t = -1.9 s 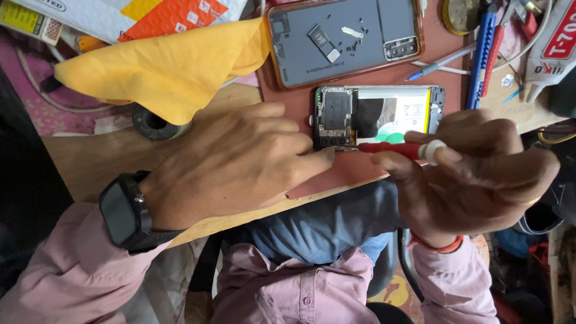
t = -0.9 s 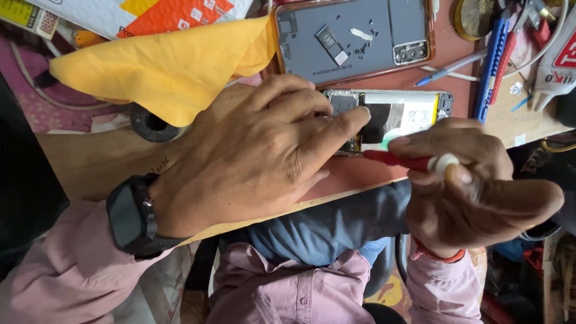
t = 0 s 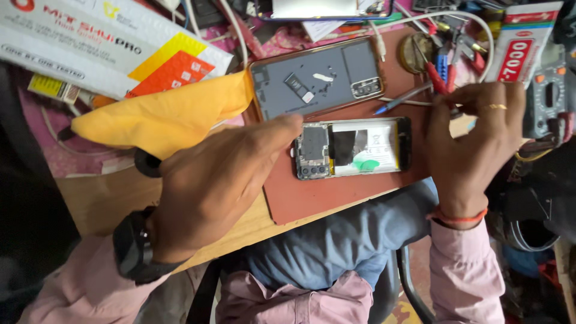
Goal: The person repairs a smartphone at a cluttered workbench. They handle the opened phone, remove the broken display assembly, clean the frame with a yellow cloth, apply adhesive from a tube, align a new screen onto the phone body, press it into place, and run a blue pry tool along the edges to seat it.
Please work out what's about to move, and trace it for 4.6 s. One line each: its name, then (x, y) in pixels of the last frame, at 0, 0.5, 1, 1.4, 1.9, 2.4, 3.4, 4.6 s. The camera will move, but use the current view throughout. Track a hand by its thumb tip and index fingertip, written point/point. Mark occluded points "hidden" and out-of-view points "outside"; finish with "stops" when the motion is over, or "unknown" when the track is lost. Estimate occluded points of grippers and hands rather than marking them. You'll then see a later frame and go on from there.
left hand: (271, 147)/(287, 121) (248, 133)/(283, 88) (285, 181)/(300, 147) (267, 134)/(298, 105) (276, 161)/(289, 121) (280, 178)/(290, 125) (193, 180)/(284, 121) (154, 152)/(270, 122)
right hand: (449, 107)/(456, 107) (326, 174)/(313, 135) (328, 172)/(318, 135) (365, 160)/(366, 132) (343, 194)/(352, 163) (303, 184)/(294, 165) (285, 218)/(291, 162) (300, 173)/(282, 158)

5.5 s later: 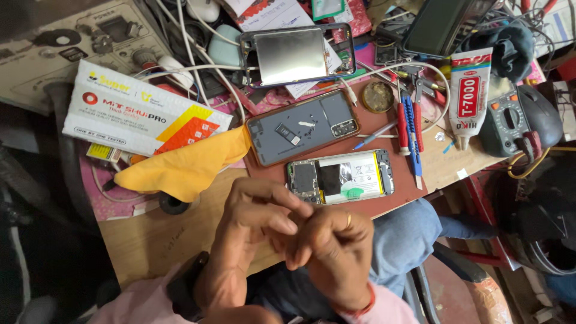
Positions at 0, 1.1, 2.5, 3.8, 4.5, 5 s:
blue phone frame with silver plate: (297, 56) (310, 83) (239, 210) (267, 195) (252, 208) (281, 218)
yellow cloth: (187, 167) (187, 167) (298, 174) (271, 242) (317, 264) (387, 247)
left hand: (272, 314)/(291, 221) (227, 155)/(254, 166) (189, 207)/(240, 173) (216, 240)/(239, 148) (193, 234)/(221, 138) (226, 248)/(264, 148)
right hand: (323, 231)/(310, 252) (369, 111)/(374, 107) (328, 174)/(322, 158) (267, 276)/(254, 246) (340, 299)/(323, 293) (377, 256)/(371, 245)

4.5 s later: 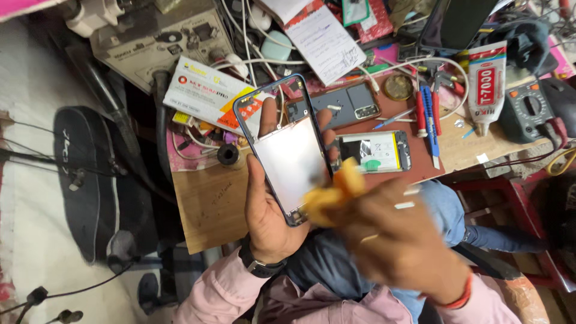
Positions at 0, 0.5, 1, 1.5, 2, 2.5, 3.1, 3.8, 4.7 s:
opened phone body with battery: (367, 152) (367, 152) (367, 152) (367, 152) (367, 152) (367, 152) (365, 153) (344, 161) (343, 175)
blue phone frame with silver plate: (286, 151) (308, 157) (312, 168) (320, 168) (240, 185) (335, 222) (489, 186) (380, 195) (347, 173)
yellow cloth: (333, 193) (389, 181) (339, 201) (330, 178) (395, 35) (372, 53) stops
left hand: (245, 155)/(268, 100) (266, 164)/(299, 109) (276, 161)/(314, 136) (289, 183)/(340, 143) (227, 200)/(253, 150) (352, 263)/(333, 182) (347, 190)/(358, 127) (321, 203)/(336, 128) (311, 209)/(313, 179)
right hand: (354, 240)/(338, 224) (389, 207)/(379, 184) (368, 236)/(358, 210) (333, 224)/(329, 191) (412, 61)/(420, 30) (360, 275)/(366, 212) (468, 242)/(525, 193) (411, 223)/(414, 183) (391, 197)/(375, 162)

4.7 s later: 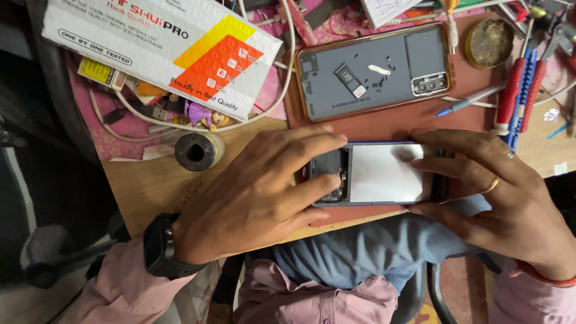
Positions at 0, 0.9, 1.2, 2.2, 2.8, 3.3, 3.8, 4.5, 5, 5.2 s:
opened phone body with battery: (369, 175) (372, 174) (372, 175) (373, 177) (374, 178) (376, 177) (373, 177) (372, 177) (383, 175) (380, 174)
left hand: (321, 223)/(329, 184) (322, 211)/(332, 185) (321, 207)/(330, 184) (324, 205)/(333, 181) (339, 212)/(333, 179) (336, 210)/(346, 160) (323, 217)/(332, 144) (322, 221)/(335, 141) (329, 215)/(339, 142) (327, 214)/(337, 142)
right hand: (428, 208)/(421, 163) (418, 211)/(418, 155) (420, 215)/(419, 158) (422, 217)/(423, 165) (423, 220)/(425, 167) (423, 222)/(430, 165) (420, 218)/(425, 159) (416, 217)/(421, 155) (425, 215)/(435, 152) (430, 205)/(444, 155)

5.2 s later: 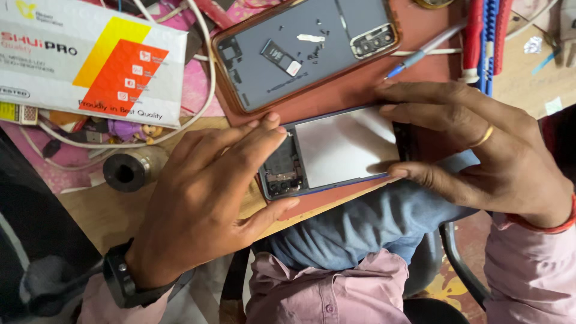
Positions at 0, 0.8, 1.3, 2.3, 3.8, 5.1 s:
opened phone body with battery: (333, 151) (335, 149) (333, 151) (334, 150) (332, 151) (350, 152)
blue phone frame with silver plate: (337, 150) (343, 147) (347, 148) (337, 150) (337, 151) (350, 147)
left hand: (290, 202)/(276, 125) (290, 205)/(274, 126) (293, 207)/(280, 129) (284, 200)/(319, 165) (310, 203)/(323, 154) (311, 168)/(340, 131)
right hand: (399, 173)/(402, 116) (360, 198)/(354, 178) (371, 200)/(382, 179) (409, 196)/(405, 178) (384, 178)/(388, 126) (377, 149)/(373, 125)

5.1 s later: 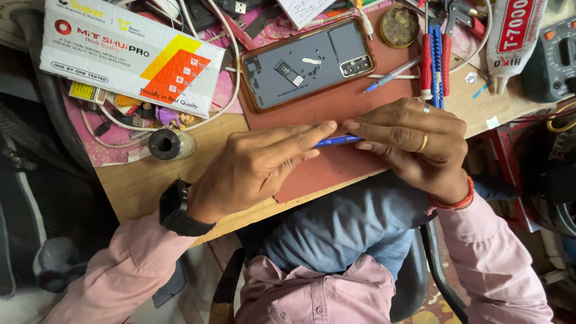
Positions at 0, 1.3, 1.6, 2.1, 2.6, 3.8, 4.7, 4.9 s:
opened phone body with battery: (337, 144) (329, 143) (319, 143) (318, 143) (325, 140) (331, 140) (342, 136) (338, 134)
blue phone frame with silver plate: (337, 140) (329, 139) (319, 140) (317, 140) (325, 137) (331, 137) (342, 132) (338, 132)
left hand: (307, 159)/(330, 123) (292, 157)/(299, 127) (276, 155)/(296, 127) (305, 153)/(314, 127) (302, 147)/(311, 126) (313, 147)/(320, 126) (308, 144)/(316, 126) (306, 142)/(311, 124)
right hand: (358, 145)/(354, 123) (344, 145)/(346, 120) (337, 146)/(340, 125) (334, 149)/(333, 127) (343, 145)/(348, 116) (346, 146)/(350, 124) (376, 136)/(387, 113) (371, 138)/(374, 114)

